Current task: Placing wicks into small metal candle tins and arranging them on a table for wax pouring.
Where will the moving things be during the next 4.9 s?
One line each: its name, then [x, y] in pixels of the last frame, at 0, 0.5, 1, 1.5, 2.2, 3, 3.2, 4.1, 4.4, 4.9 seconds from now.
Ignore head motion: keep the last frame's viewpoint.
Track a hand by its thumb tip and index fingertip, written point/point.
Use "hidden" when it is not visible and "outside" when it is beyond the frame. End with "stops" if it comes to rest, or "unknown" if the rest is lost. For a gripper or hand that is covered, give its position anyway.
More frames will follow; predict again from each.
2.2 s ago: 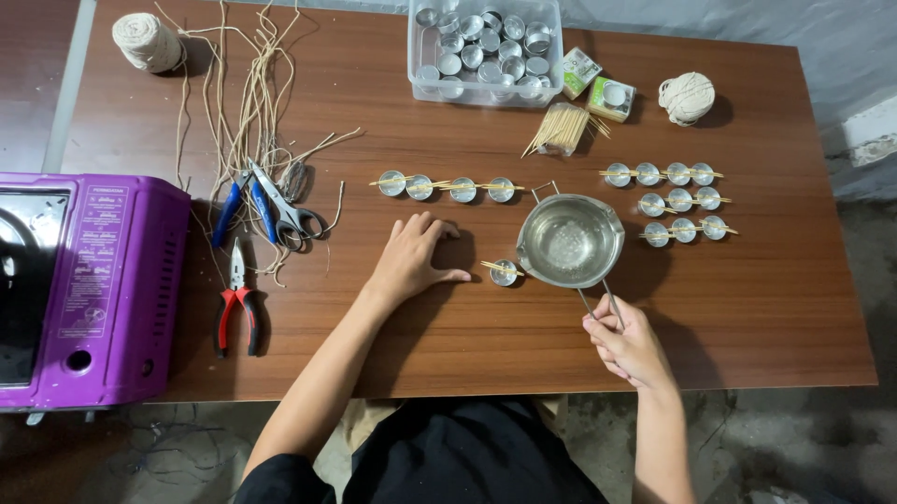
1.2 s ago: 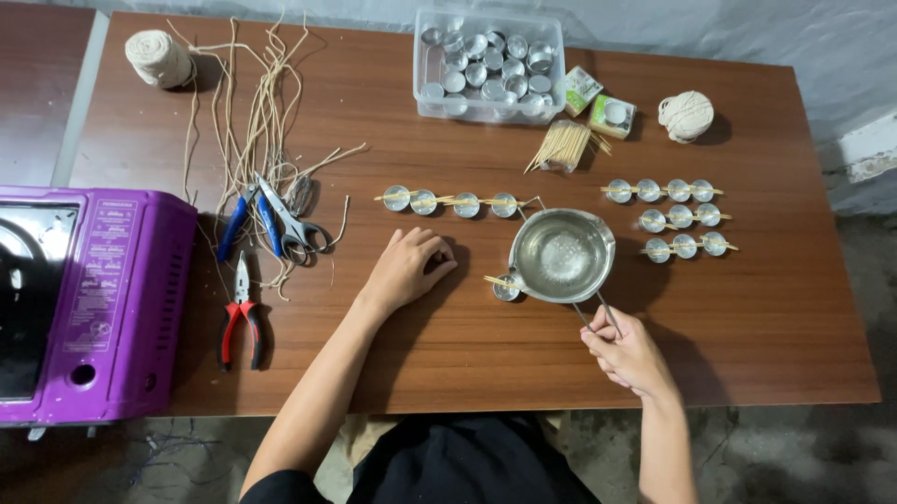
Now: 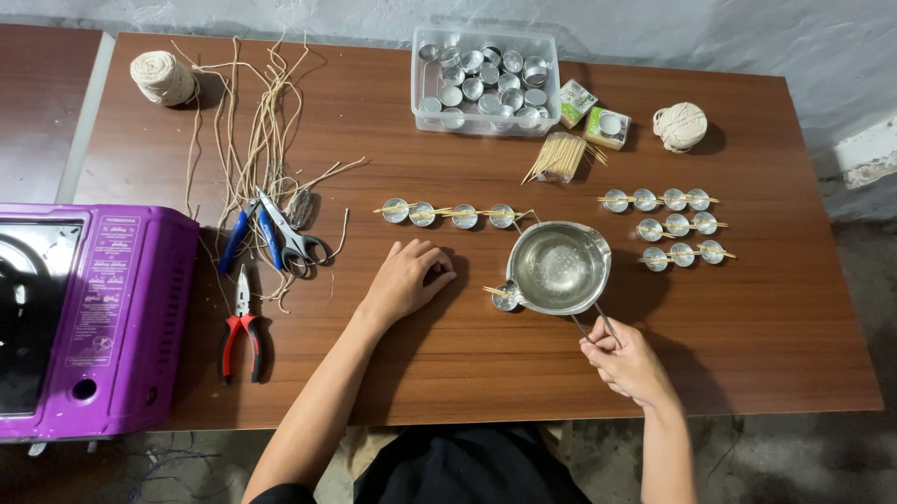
steel wax pouring pot: [559, 267] [561, 270] [562, 270] [577, 271] [609, 288] stops
small candle tin with wick and toothpicks: [505, 297] [505, 297] [505, 297] [505, 297] [505, 297] [509, 289] [515, 282] [538, 236] [540, 230] [536, 223]
left hand: [452, 278]/[444, 271] [452, 278]/[444, 271] [452, 278]/[444, 271] [470, 313]/[447, 275] [507, 316]/[490, 314] [510, 307]/[505, 274] [516, 301]/[510, 265] [542, 253]/[535, 215] [543, 248]/[531, 208] [543, 241]/[531, 199]
right hand: [584, 350]/[590, 347] [586, 352]/[592, 349] [586, 352]/[591, 349] [593, 352]/[600, 352] [619, 370]/[635, 375] stops

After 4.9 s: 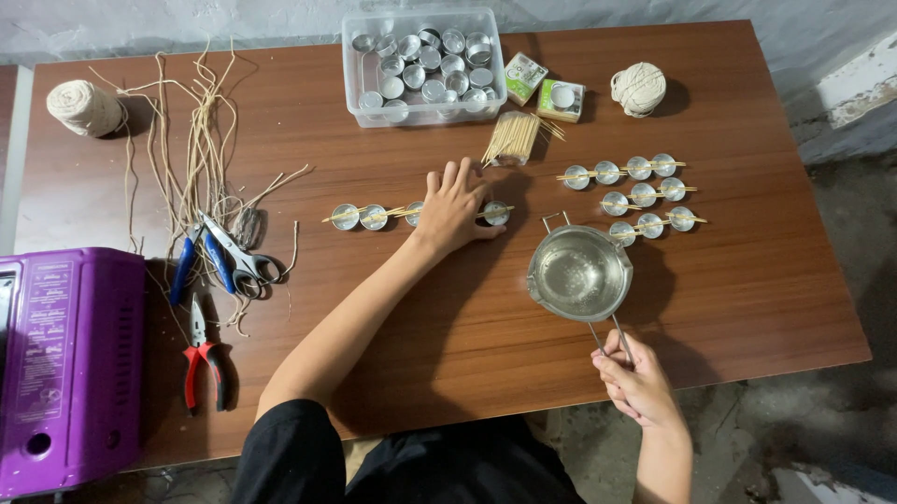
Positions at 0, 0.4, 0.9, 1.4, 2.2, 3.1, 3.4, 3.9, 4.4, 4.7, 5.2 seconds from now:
steel wax pouring pot: [579, 273] [579, 273] [581, 272] [674, 302] [725, 325] [705, 321] [670, 308] [531, 278] [447, 282] [445, 281] [428, 278]
small candle tin with wick and toothpicks: [576, 176] [576, 176] [576, 176] [576, 176] [576, 176] [564, 242] [527, 293] [398, 326] [371, 327] [373, 322] [372, 317]
left hand: [503, 230]/[486, 188] [499, 227]/[476, 190] [498, 225]/[473, 194] [551, 236]/[534, 200] [577, 202]/[569, 147] [556, 268]/[559, 199] [514, 307]/[518, 263] [392, 344]/[384, 305] [369, 348]/[356, 303] [378, 342]/[362, 296] [376, 338]/[357, 292]
right hand: [596, 357]/[612, 360] [595, 356]/[612, 360] [592, 359]/[609, 361] [670, 400]/[683, 406] [705, 423]/[715, 426] [690, 418]/[706, 423] [664, 405]/[681, 410] [562, 372]/[578, 371] [491, 365]/[498, 362] [488, 364]/[492, 363] [470, 356]/[474, 357]

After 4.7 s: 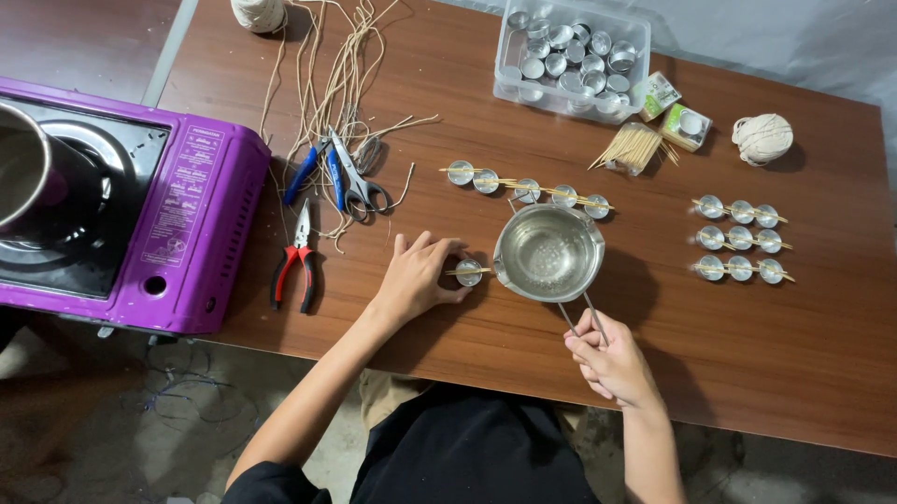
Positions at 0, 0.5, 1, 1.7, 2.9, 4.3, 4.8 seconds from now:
steel wax pouring pot: [548, 253] [536, 246] [530, 241] [526, 237] [527, 238] [639, 273] [672, 279]
small candle tin with wick and toothpicks: [468, 272] [469, 267] [469, 266] [468, 264] [469, 264] [451, 225] [449, 208]
left hand: [465, 293]/[464, 245] [465, 288]/[461, 240] [469, 284]/[460, 240] [467, 282]/[458, 236] [468, 282]/[458, 236] [450, 242]/[441, 191] [448, 226]/[440, 175]
right hand: [568, 341]/[573, 342] [556, 329]/[559, 331] [547, 317]/[564, 328] [547, 314]/[564, 327] [548, 313]/[566, 325] [641, 359]/[657, 366] [667, 368]/[680, 373]

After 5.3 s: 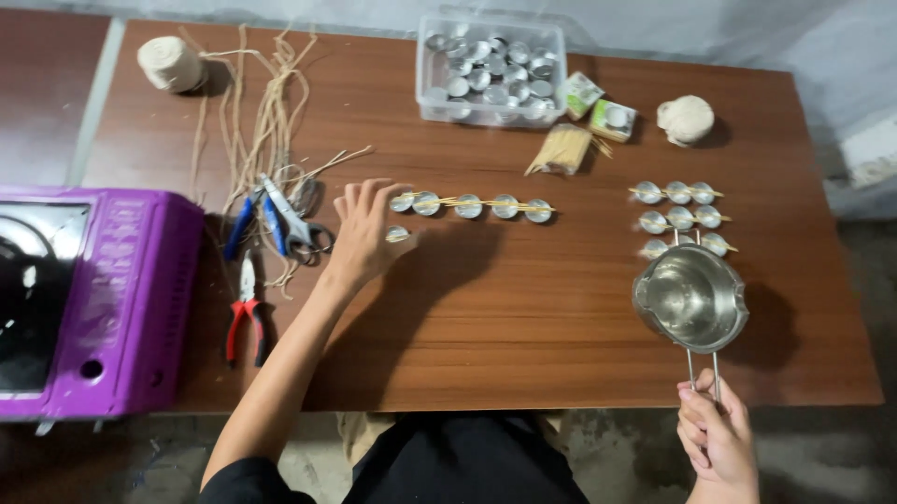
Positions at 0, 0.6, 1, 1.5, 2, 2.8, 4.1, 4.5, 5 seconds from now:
steel wax pouring pot: [690, 297] [783, 358] [776, 354] [767, 352] [685, 293] [541, 270] [537, 272] [530, 273] [516, 277]
small candle tin with wick and toothpicks: [655, 249] [655, 249] [655, 249] [643, 259] [552, 303] [453, 321] stops
left hand: [424, 231]/[407, 188] [645, 282]/[626, 238] [656, 273]/[635, 239] [640, 277]/[624, 248] [550, 323]/[543, 291] [445, 342]/[436, 309] [437, 328]/[438, 320] stops
right hand: [685, 391]/[693, 391] [753, 445]/[765, 451] [745, 437]/[750, 440] [736, 437]/[742, 440] [678, 382]/[694, 387] [566, 355]/[572, 353] [560, 356]/[576, 357] [553, 354]/[567, 358] [543, 355]/[561, 361]

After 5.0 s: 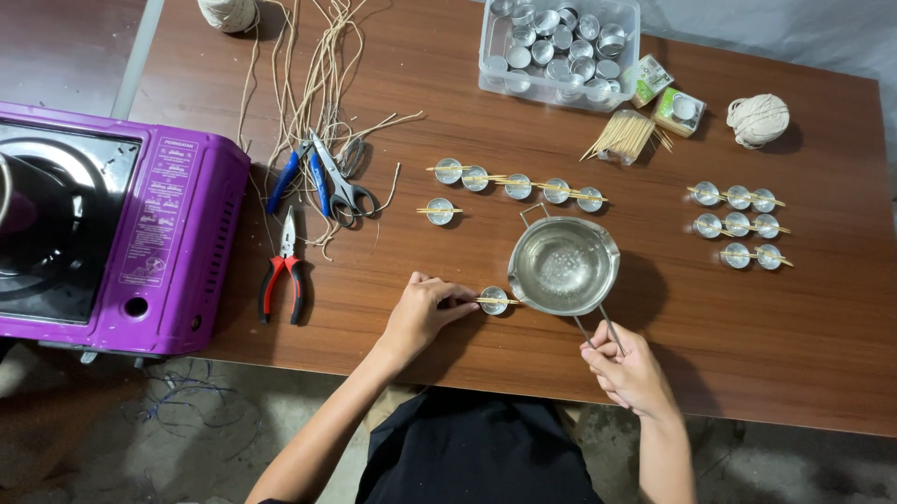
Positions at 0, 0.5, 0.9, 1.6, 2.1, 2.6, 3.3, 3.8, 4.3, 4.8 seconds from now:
steel wax pouring pot: [563, 266] [555, 264] [551, 261] [547, 258] [550, 259] [551, 258] [580, 257] [585, 261] stops
small candle tin with wick and toothpicks: [493, 300] [493, 300] [495, 297] [495, 297] [495, 297] [494, 298] [492, 294] [477, 277] [475, 270] [475, 257]
left hand: [476, 310]/[476, 300] [479, 326]/[469, 274] [501, 319]/[488, 279] [498, 315]/[485, 279] [499, 315]/[485, 281] [498, 317]/[485, 280] [496, 314]/[483, 277] [478, 297]/[468, 264] [474, 292]/[464, 246] [476, 274]/[472, 237]

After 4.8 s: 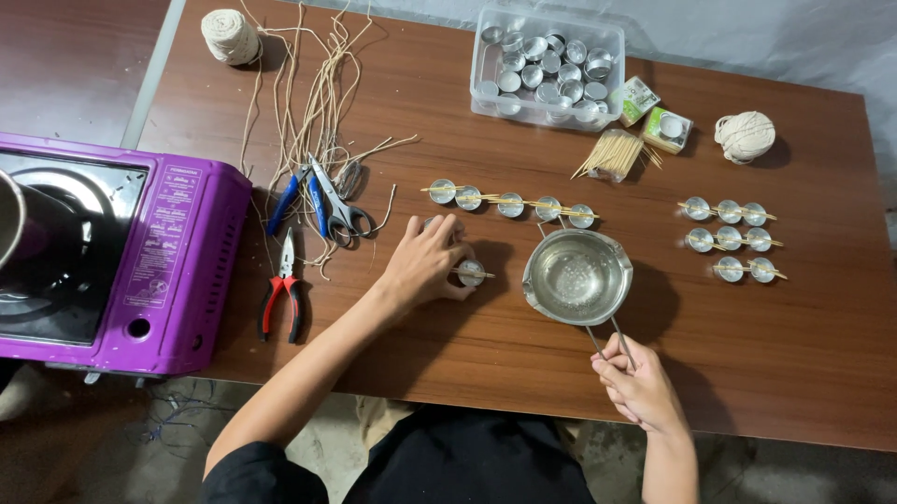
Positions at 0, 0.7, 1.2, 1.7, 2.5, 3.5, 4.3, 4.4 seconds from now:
steel wax pouring pot: [577, 277] [577, 276] [581, 277] [634, 291] [847, 407] [834, 393] [721, 320] [711, 318]
small candle tin with wick and toothpicks: [469, 273] [468, 244] [467, 237] stops
small candle tin with wick and toothpicks: [699, 239] [699, 239] [699, 239] [699, 239] [699, 239] [682, 256] [529, 292] [530, 293]
left hand: [471, 290]/[466, 254] [467, 262]/[467, 232] [467, 256]/[464, 221] [469, 262]/[466, 214] [701, 263]/[699, 221] [682, 270]/[659, 242] [536, 324]/[514, 282] [542, 317]/[531, 286]
right hand: [595, 358]/[612, 368] [594, 358]/[612, 367] [597, 361]/[610, 367] [639, 386]/[658, 390] [799, 495]/[811, 501] [794, 476]/[802, 484] [711, 416]/[726, 419] [702, 412]/[720, 417]

